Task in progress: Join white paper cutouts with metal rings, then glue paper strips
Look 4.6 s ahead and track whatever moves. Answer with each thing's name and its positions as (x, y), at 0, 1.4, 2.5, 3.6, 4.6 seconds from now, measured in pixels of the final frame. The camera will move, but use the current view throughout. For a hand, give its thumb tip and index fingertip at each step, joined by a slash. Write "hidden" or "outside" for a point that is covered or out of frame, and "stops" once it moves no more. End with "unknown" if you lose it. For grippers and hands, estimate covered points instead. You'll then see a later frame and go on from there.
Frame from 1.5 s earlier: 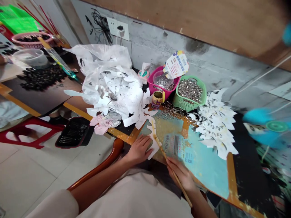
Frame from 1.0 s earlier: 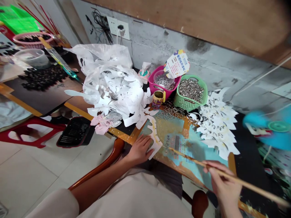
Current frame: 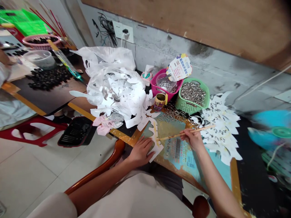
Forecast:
long wooden glue brush: (186, 133) (166, 84) (183, 131) (188, 136) (188, 139)
right hand: (183, 131)/(180, 135) (160, 86)/(165, 92) (181, 126)/(180, 130) (186, 132)/(184, 136) (184, 135)/(182, 139)

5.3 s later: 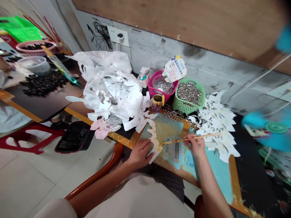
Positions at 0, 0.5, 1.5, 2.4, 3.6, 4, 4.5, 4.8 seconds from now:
long wooden glue brush: (190, 139) (187, 142) (187, 136) (181, 126) (182, 144) (182, 145) (182, 141) (180, 143)
white scalloped paper cutout with glued edge: (155, 141) (155, 141) (155, 141) (154, 141) (149, 146) stops
left hand: (152, 153)/(154, 144) (152, 153)/(154, 144) (152, 153)/(154, 145) (152, 154)/(154, 144) (144, 141)/(152, 131) stops
right hand: (188, 136)/(185, 139) (186, 138)/(183, 141) (184, 133)/(181, 135) (180, 125)/(176, 127) (178, 143)/(174, 142) (177, 144)/(173, 143) (177, 140)/(173, 141) (177, 141)/(173, 142)

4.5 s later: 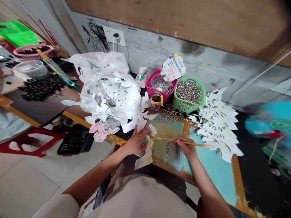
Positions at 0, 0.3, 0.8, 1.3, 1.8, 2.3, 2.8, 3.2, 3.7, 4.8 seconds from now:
long wooden glue brush: (182, 142) (180, 145) (183, 147) (185, 149) (187, 144) (185, 141) (180, 145) (177, 152) (180, 150) (183, 150)
right hand: (177, 142)/(173, 143) (177, 143)/(173, 143) (179, 144)/(175, 145) (178, 146)/(174, 147) (180, 140)/(175, 141) (179, 138)/(174, 138) (176, 144)/(173, 142) (175, 154)/(171, 148) (180, 150)/(176, 148) (183, 147)/(179, 147)

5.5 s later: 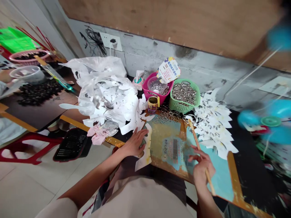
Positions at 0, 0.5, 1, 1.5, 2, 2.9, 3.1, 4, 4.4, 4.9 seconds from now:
long wooden glue brush: (201, 154) (166, 159) (200, 162) (250, 180) (247, 182) (246, 183) (246, 184) (246, 184) (247, 185) (264, 187)
white scalloped paper cutout with glued edge: (148, 148) (148, 150) (173, 150) (209, 165) (210, 166) (215, 170) (215, 170) (207, 164) (208, 164) (213, 165)
small metal ring: hidden hidden hidden hidden (216, 155) (225, 165) (226, 165) (221, 165) stops
small metal ring: hidden hidden hidden hidden hidden hidden hidden hidden (192, 126) (206, 140)
left hand: (143, 144)/(149, 133) (143, 142)/(146, 134) (148, 138)/(148, 132) (165, 124)/(165, 124) (218, 158)/(215, 155) (224, 167)/(223, 161) (226, 168)/(225, 162) (188, 125)/(187, 121) (190, 126)/(189, 123) (198, 145)/(201, 136)
right hand: (201, 157)/(193, 152) (157, 169)/(159, 170) (189, 164)/(194, 164) (236, 183)/(238, 179) (236, 180)/(236, 178) (237, 182)/(236, 180) (237, 183)/(235, 180) (237, 183)/(235, 181) (237, 183)/(234, 181) (242, 181)/(246, 182)

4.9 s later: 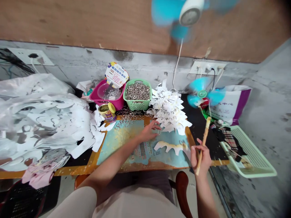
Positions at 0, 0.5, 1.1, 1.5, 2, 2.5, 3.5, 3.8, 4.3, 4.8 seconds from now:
long wooden glue brush: (203, 146) (177, 141) (177, 146) (189, 148) (192, 149) (187, 149) (189, 149) stops
small metal ring: (160, 128) (164, 138) (164, 140) stops
small metal ring: hidden hidden hidden (151, 128) (168, 137) (170, 141) stops
left hand: (159, 135)/(159, 126) (166, 140)/(166, 140) (165, 138)/(166, 138) (154, 129)/(153, 126) (168, 143)/(167, 138) (169, 141)/(171, 140) (142, 122)/(140, 118) (145, 123)/(143, 119) (152, 122)/(151, 120) (147, 122)/(145, 121)
right hand: (192, 149)/(194, 148) (172, 144)/(171, 145) (173, 149)/(172, 150) (184, 151)/(182, 151) (187, 151)/(185, 152) (182, 151)/(181, 151) (184, 151)/(182, 151) stops

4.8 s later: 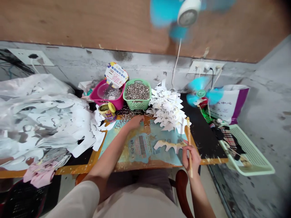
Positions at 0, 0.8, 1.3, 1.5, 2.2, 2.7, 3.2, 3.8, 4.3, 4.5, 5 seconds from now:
long wooden glue brush: (190, 147) (191, 149) (191, 148) (194, 150) (200, 150) (202, 147) (200, 152) (196, 151) (199, 154) (195, 153) (174, 141)
white scalloped paper cutout with glued edge: (172, 146) (172, 147) (174, 147) (172, 147) (171, 146) (172, 145) (172, 146) (172, 146) (172, 146) (172, 147) (157, 149)
pile of white cutouts with metal rings: (167, 108) (167, 108) (167, 108) (167, 108) (168, 103) (164, 101) stops
small metal ring: (143, 119) (175, 140) (178, 140) (177, 141) (174, 142) (174, 142) (174, 142) (174, 142) (174, 142) (174, 142) hidden
left hand: (146, 122)/(145, 121) (178, 139)/(178, 137) (180, 140)/(182, 138) (182, 136)/(184, 133) (166, 97)/(164, 93) (158, 83)/(154, 79) (168, 115)/(169, 110) (152, 121)/(153, 118) (154, 115)/(153, 111) (151, 121)/(150, 116) (141, 127)/(144, 123)
right hand: (185, 150)/(184, 150) (187, 150)/(184, 150) (187, 149)/(185, 150) (190, 150)/(188, 151) (195, 150)/(193, 149) (197, 151)/(195, 150) (195, 152)/(193, 151) (190, 152)/(189, 152) (192, 154)/(191, 154) (189, 153)/(188, 153) (170, 142)/(166, 137)

